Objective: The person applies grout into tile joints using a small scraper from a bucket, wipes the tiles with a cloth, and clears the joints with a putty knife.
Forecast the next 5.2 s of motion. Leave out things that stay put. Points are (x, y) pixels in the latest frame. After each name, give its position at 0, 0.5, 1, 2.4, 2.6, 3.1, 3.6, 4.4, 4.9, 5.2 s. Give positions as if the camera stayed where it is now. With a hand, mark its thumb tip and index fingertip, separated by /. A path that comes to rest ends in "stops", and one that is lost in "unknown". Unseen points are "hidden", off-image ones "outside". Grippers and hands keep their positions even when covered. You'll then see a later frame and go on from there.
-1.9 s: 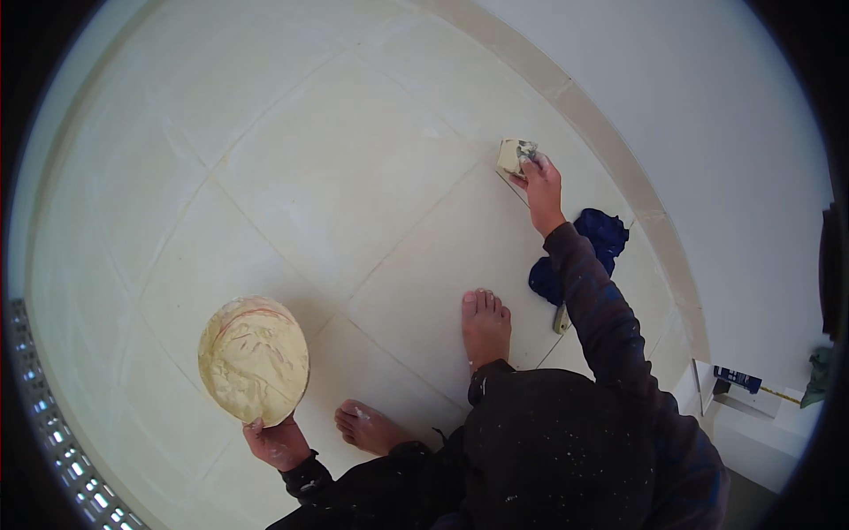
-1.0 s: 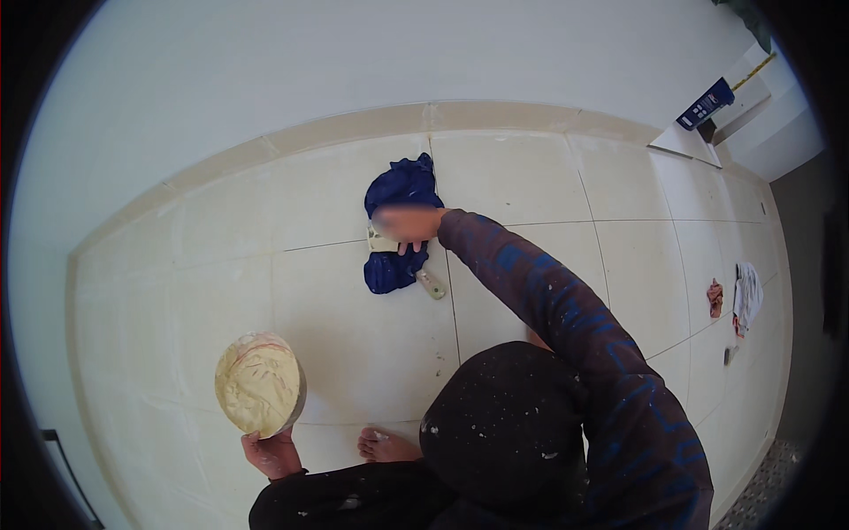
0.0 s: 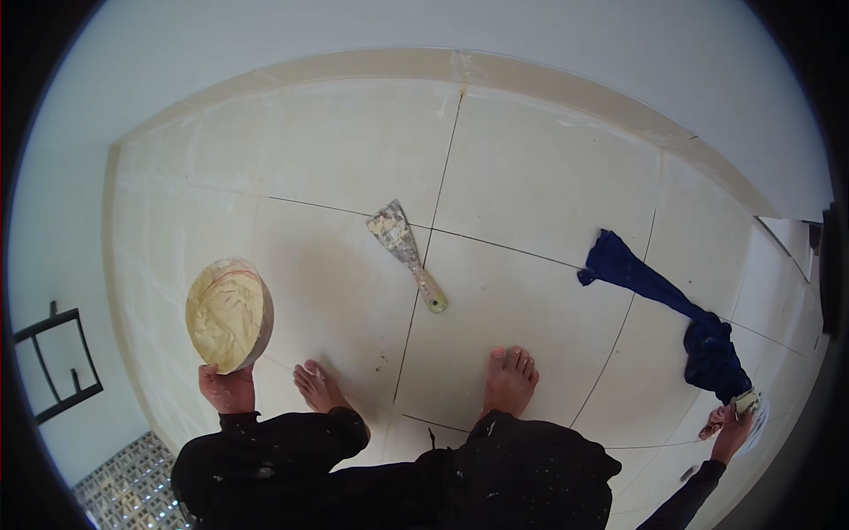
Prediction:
round bucket of cream grout: (229, 315) (259, 221) (204, 282) stops
small handleless grout scraper: (746, 400) (657, 307) (533, 338) (617, 323) (624, 309) (619, 318) (615, 327) (518, 353) (312, 418) (249, 411)
dark blue cloth: (692, 322) (742, 288) (742, 288) (742, 288) (742, 288) (742, 288) (742, 288) (742, 288) (742, 288) (765, 289)
putty knife with green handle: (405, 252) (405, 252) (405, 252) (358, 180) (347, 213) (340, 196) (347, 171) (294, 414) (268, 401) (217, 395)
left hand: (210, 362)/(216, 330) (209, 289)/(226, 263) (392, 422)/(373, 436) (362, 225)/(334, 207) (348, 253)/(322, 237) (337, 240)/(309, 227) (351, 205)/(324, 193) (320, 467)/(308, 426) (308, 468)/(283, 408) (243, 459)/(229, 399)
right hand: (751, 411)/(748, 400) (675, 314)/(655, 293) (556, 342)/(546, 335) (645, 335)/(629, 316) (652, 322)/(635, 303) (646, 334)/(632, 314) (641, 341)/(627, 324) (544, 397)/(523, 359) (621, 351)/(633, 274) (700, 283)/(696, 269)

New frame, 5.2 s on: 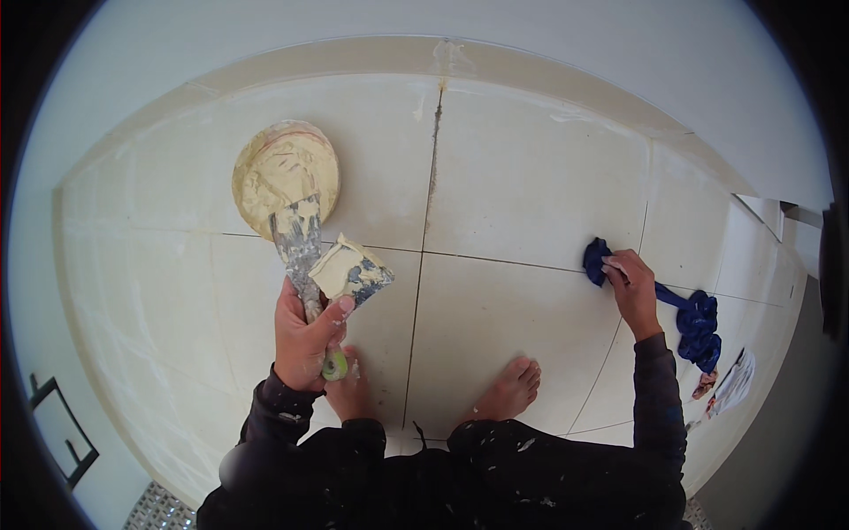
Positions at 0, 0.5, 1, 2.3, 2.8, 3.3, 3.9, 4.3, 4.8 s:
small handleless grout scraper: (350, 272) (316, 289) (313, 285) (434, 84) (422, 203) (426, 163) (429, 135) (428, 226) (438, 227)
dark blue cloth: (677, 301) (622, 228) (593, 218) (519, 311) stops
putty knife with green handle: (302, 265) (268, 284) (265, 280) (302, 292) (298, 287) (290, 297) (275, 313) (272, 311) (245, 279)
left hand: (349, 299)/(326, 266) (316, 313)/(292, 282) (316, 311)/(290, 283) (353, 333)/(323, 304) (341, 330)/(317, 301) (325, 330)/(311, 307) (299, 343)/(289, 319) (292, 337)/(292, 308) (271, 279)/(270, 275)
right hand: (608, 266)/(607, 257) (456, 103)/(447, 93) (441, 209)/(427, 204) (452, 97)/(439, 80) (444, 212)/(420, 201) (444, 181)/(422, 165) (454, 143)/(434, 129) (443, 235)/(432, 216) (444, 236)/(439, 218)

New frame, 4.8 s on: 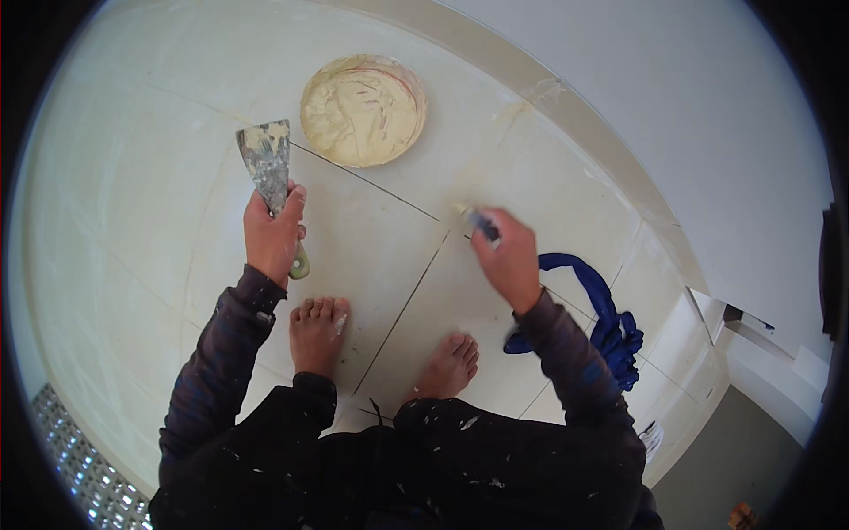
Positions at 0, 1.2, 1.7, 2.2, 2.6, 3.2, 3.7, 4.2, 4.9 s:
round bucket of cream grout: (363, 110) (318, 223) (324, 262) (308, 267) stops
small handleless grout scraper: (478, 220) (311, 228) (312, 279) (339, 132) (394, 200) (440, 217) (459, 230) (420, 209) (305, 145)
putty knife with green handle: (271, 180) (258, 256) (236, 272) (234, 268) (233, 275) (228, 274) (226, 273) (224, 271) (233, 278)
left hand: (301, 193)/(296, 189) (280, 265)/(269, 266) (266, 278)/(257, 280) (258, 282)/(247, 277) (256, 285)/(246, 282) (253, 283)/(245, 285) (253, 283)/(246, 283) (251, 280)/(243, 281) (256, 283)/(249, 286)
right hand: (480, 230)/(481, 213) (330, 238)/(322, 222) (325, 285)/(314, 274) (348, 140)/(336, 125) (409, 195)/(389, 191) (461, 221)/(440, 223) (475, 246)/(459, 238) (442, 215)/(420, 207) (320, 149)/(306, 137)

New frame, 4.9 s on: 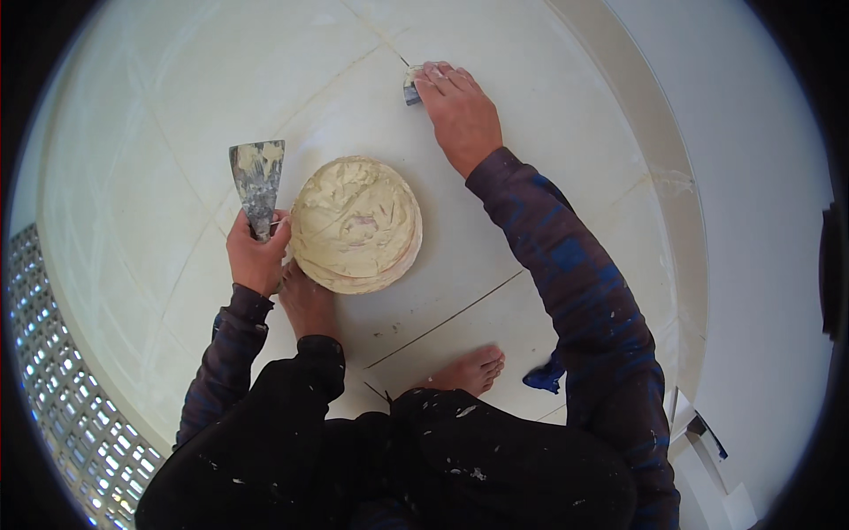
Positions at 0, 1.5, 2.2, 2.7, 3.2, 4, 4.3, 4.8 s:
small handleless grout scraper: (415, 85) (416, 120) (510, 265) (466, 238) (401, 167) (396, 175) (382, 210) (377, 162)
putty knife with green handle: (259, 201) (261, 268) (273, 243) (332, 225) (350, 238) (343, 239) (339, 219) (355, 231)
left hand: (286, 218)/(275, 218) (282, 278)/(278, 277) (285, 258)/(287, 256) (321, 242)/(333, 250) (329, 264)/(330, 279) (326, 262)/(337, 272) (327, 242)/(338, 250) (342, 259)/(356, 267)
right hand: (432, 99)/(421, 77) (433, 120)/(414, 114) (531, 268)/(514, 253) (490, 243)/(478, 226) (407, 194)/(414, 187) (390, 205)/(405, 195) (352, 239)/(367, 216) (371, 217)/(386, 204)

